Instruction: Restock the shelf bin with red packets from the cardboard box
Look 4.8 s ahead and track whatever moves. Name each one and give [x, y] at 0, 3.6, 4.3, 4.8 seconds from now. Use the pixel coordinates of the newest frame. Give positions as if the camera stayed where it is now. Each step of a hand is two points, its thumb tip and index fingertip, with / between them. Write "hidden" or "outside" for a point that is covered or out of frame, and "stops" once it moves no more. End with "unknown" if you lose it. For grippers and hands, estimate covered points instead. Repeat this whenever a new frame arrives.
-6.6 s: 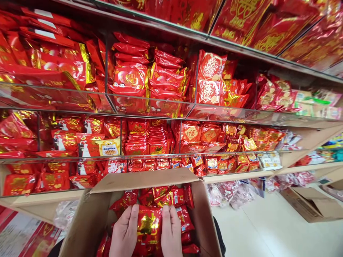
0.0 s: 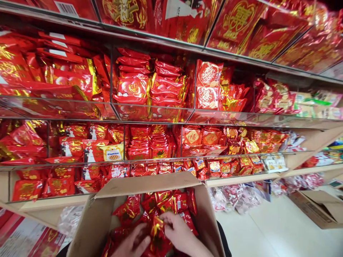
bunch of red and gold packets: [156, 233] hidden [142, 243] [144, 242]
right hand: [165, 229]/[156, 224] [151, 223]/[147, 219] [156, 244]/[152, 243] [153, 238]/[149, 232]

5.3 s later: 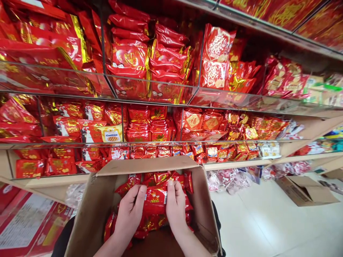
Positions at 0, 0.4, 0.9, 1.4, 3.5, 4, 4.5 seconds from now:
left hand: [146, 189]/[145, 199] [141, 193]/[138, 208] [154, 205]/[156, 203] [148, 191]/[145, 178] unknown
right hand: [171, 182]/[168, 192] [173, 185]/[167, 192] [164, 192]/[160, 200] [163, 196]/[160, 192] [144, 180]/[143, 177] unknown

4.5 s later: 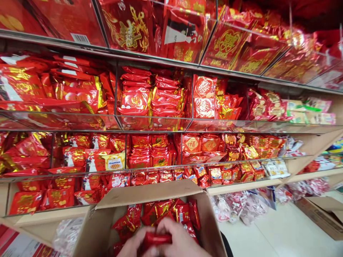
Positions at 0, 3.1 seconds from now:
left hand: [154, 229]/[157, 225] [146, 224]/[145, 223]
right hand: [157, 247]/[158, 230] [160, 216]/[160, 218]

